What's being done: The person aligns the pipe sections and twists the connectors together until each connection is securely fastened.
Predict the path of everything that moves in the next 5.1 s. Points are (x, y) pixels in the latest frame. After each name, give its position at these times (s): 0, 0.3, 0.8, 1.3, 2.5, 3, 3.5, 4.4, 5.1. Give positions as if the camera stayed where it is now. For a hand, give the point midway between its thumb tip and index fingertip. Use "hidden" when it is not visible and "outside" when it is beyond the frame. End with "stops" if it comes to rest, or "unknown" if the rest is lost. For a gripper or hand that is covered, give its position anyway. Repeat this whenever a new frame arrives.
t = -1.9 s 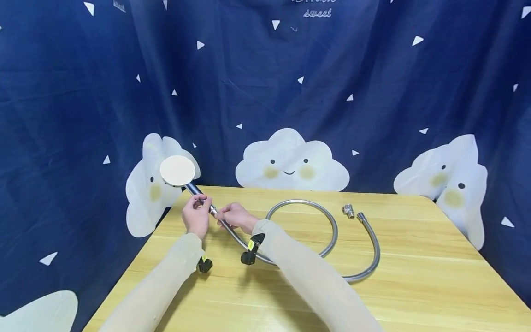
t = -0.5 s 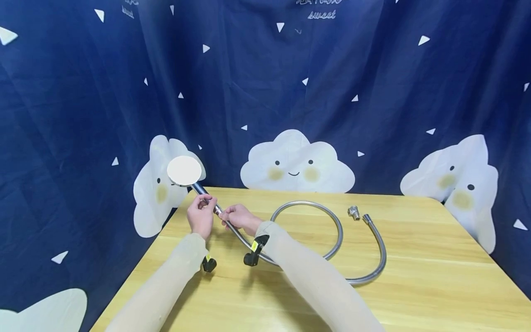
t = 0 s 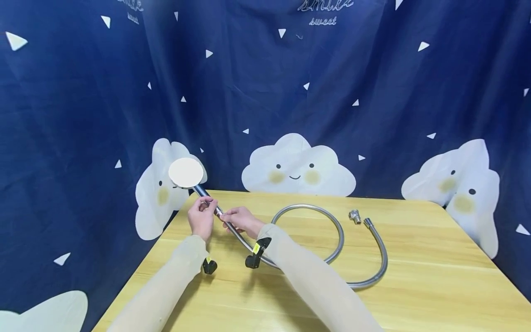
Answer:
chrome shower head with white face: (191, 178) (193, 176) (194, 178) (196, 177) (202, 184) (204, 188) (206, 192) (207, 201) (209, 203)
flexible silver shower hose: (338, 251) (338, 251) (337, 250) (337, 250) (339, 247) (341, 240) (340, 230) (318, 266) (333, 257)
left hand: (212, 200) (214, 199) (213, 200) (214, 199) (217, 202) (217, 206) (218, 209) (219, 216) (221, 219)
right hand: (217, 220) (218, 221) (218, 221) (219, 220) (233, 217) (251, 216) (269, 215) (294, 212) (307, 213)

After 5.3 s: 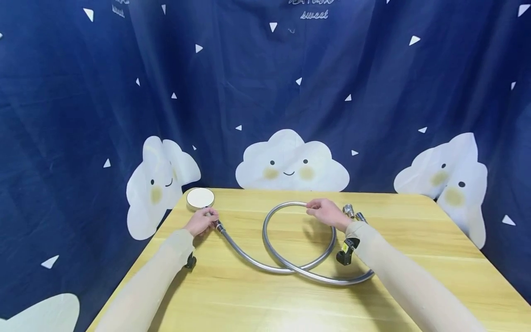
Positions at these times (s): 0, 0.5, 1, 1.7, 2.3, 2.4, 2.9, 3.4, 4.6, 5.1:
left hand: (215, 219) (215, 219) (219, 215) (239, 208) (256, 206) (260, 206) (275, 207) (286, 207) (312, 207) (315, 208)
right hand: (305, 210) (313, 210) (320, 210) (331, 211) (340, 213) (341, 213) (353, 216) (360, 218) (366, 223) (366, 225)

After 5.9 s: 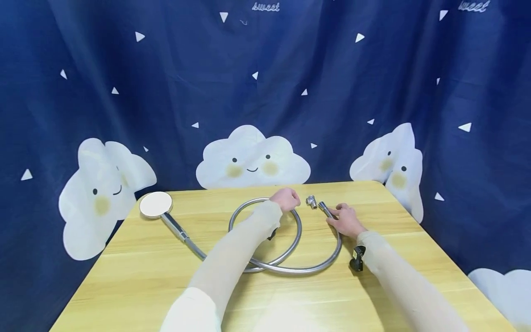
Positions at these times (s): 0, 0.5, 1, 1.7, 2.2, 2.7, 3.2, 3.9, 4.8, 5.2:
small metal valve fitting: (312, 202) (312, 202) (312, 202) (313, 202) (312, 202) (311, 202) (308, 202) (303, 198) (293, 196) (291, 193)
left hand: (297, 203) (300, 202) (305, 202) (310, 198) (309, 201) (307, 206) (304, 206) (297, 203) (289, 201) (286, 199)
right hand: (327, 214) (327, 214) (327, 214) (327, 215) (327, 214) (327, 214) (327, 214) (325, 213) (318, 208) (315, 207)

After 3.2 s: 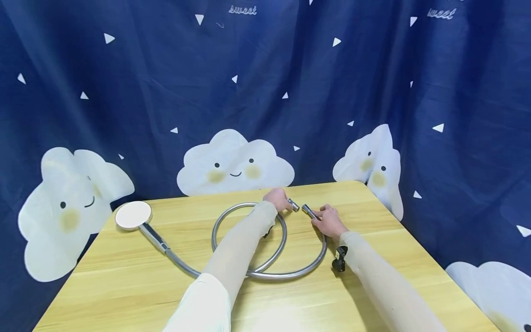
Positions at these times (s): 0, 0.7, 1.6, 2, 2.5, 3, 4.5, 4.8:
small metal valve fitting: (293, 205) (288, 201) (278, 200) (275, 197) stops
left hand: (288, 209) (282, 206) (274, 205) (270, 203) (268, 203) (269, 204) (272, 206) (273, 205)
right hand: (311, 216) (310, 215) (302, 211) (299, 210) (295, 210) (292, 211) stops

